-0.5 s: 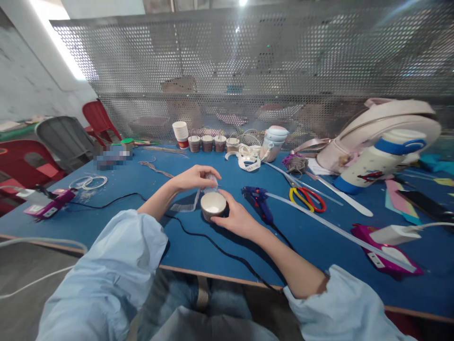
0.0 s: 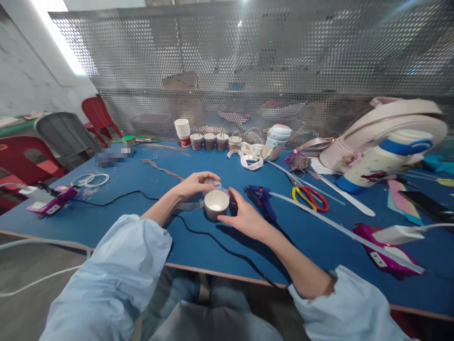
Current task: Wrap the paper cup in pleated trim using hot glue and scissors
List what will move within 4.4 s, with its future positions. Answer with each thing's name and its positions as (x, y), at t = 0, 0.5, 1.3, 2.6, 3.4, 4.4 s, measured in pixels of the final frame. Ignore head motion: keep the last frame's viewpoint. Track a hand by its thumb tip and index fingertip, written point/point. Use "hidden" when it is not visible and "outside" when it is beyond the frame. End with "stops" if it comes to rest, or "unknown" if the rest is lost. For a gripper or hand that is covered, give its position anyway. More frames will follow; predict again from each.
blue hot glue gun: (260, 198) (264, 199) (245, 201) (232, 203) (232, 204) (250, 197)
right hand: (218, 218)/(225, 188) (267, 210)/(269, 204) (236, 209)/(244, 215) (226, 209)/(234, 215) (225, 210)/(225, 215) (240, 205)/(246, 216)

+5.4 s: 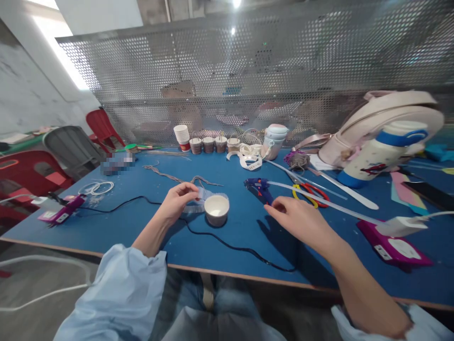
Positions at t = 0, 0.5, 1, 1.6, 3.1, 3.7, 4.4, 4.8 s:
left hand: (200, 193)/(197, 191) (196, 200)/(194, 198) (196, 206)/(198, 207) (205, 201)/(198, 194) (205, 202)/(204, 204) stops
right hand: (267, 205)/(275, 215) (215, 197)/(208, 195) (212, 196)/(207, 198) (216, 199)/(212, 202) (214, 198)/(210, 199) (216, 201)/(213, 201) (211, 206)/(213, 201) (210, 198)/(209, 200)

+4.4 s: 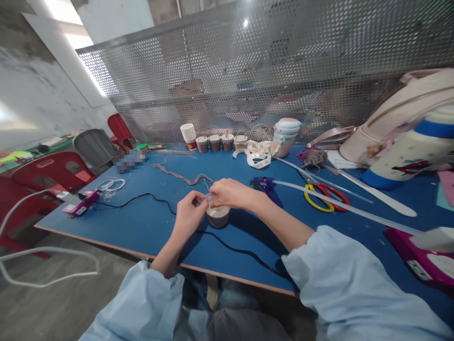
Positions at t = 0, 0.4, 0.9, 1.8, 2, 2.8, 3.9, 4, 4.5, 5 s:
sheer pleated trim: (209, 198) (206, 197) (206, 197) (197, 197) (199, 199) (203, 203) stops
blue hot glue gun: (265, 187) (265, 187) (265, 187) (265, 187) (265, 187) (265, 187) (259, 187) (249, 198) (235, 208) (233, 210)
left hand: (206, 200)/(206, 202) (206, 200)/(206, 201) (209, 199)/(206, 198) (192, 197)/(198, 181) (206, 189)/(210, 188) (222, 183)/(222, 184) (222, 183)/(222, 185) (222, 183)/(222, 185) (223, 186)/(223, 188) (224, 186)/(224, 189)
right hand: (212, 206)/(215, 201) (211, 197)/(211, 199) (219, 186)/(222, 187) (227, 215)/(218, 212) (227, 216)/(218, 212) (255, 220)/(245, 212) (250, 197)/(252, 201) (239, 207)/(248, 209) (234, 214)/(237, 215) (236, 216)/(236, 216)

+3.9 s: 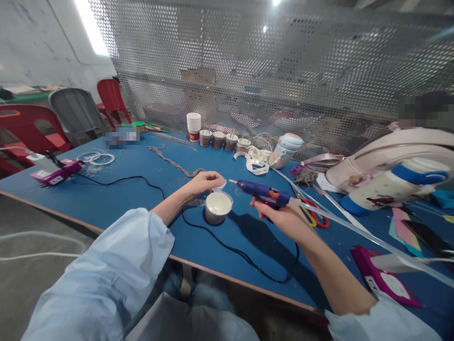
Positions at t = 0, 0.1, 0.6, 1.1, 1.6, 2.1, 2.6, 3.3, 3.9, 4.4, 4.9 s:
blue hot glue gun: (262, 193) (252, 201) (235, 208) (232, 210) (231, 210) (233, 209) (233, 208) (235, 204) (237, 204) (240, 205) (276, 191)
right hand: (254, 201)/(253, 205) (242, 209)/(249, 212) (234, 215)/(236, 216) (234, 217)/(234, 217) (233, 218)/(233, 217) (231, 215)/(233, 218) (230, 214)/(233, 218) (229, 209)/(227, 212) (230, 209)/(224, 207) (232, 211)/(233, 220) (266, 193)/(261, 201)

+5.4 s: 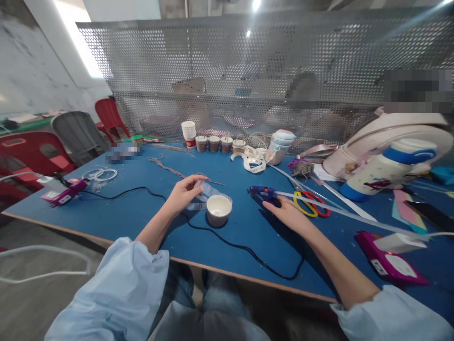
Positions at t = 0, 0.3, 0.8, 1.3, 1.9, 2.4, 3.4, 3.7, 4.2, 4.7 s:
left hand: (203, 189)/(207, 180) (202, 195)/(204, 192) (207, 196)/(202, 198) (205, 200)/(209, 195) (209, 199)/(207, 200) stops
right hand: (264, 201)/(265, 200) (278, 228)/(288, 237) (227, 194)/(224, 191) (225, 199)/(219, 197) (226, 200)/(221, 198) (220, 199)/(219, 201) (216, 199)/(214, 202) (218, 196)/(218, 201) (219, 196)/(218, 200) (219, 200)/(217, 201)

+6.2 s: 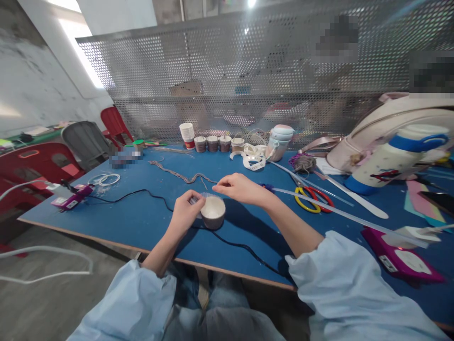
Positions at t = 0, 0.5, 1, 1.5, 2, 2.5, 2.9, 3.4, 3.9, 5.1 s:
brown paper cup: (213, 212) (213, 212) (213, 212) (213, 212) (211, 214) (212, 215) (212, 214) (215, 213) (216, 213) (222, 216)
sheer pleated trim: (203, 196) (198, 201) (202, 195) (197, 198) (197, 200) (205, 196) (209, 192) (210, 191) (205, 196) (212, 197)
left hand: (203, 199)/(202, 202) (202, 205)/(201, 202) (208, 200)/(208, 191) (204, 197)/(203, 191) (192, 210)/(202, 188) (205, 193)/(212, 192) (217, 186)/(214, 186) (215, 187)/(208, 184) (208, 192)/(213, 198) (208, 198)/(209, 202)
right hand: (213, 188)/(219, 197) (214, 187)/(223, 198) (226, 186)/(226, 193) (226, 201)/(222, 205) (217, 222)/(208, 208) (221, 222)/(213, 215) (221, 222)/(213, 216) (227, 218)/(219, 218) (228, 217)/(221, 218) (222, 198)/(222, 205)

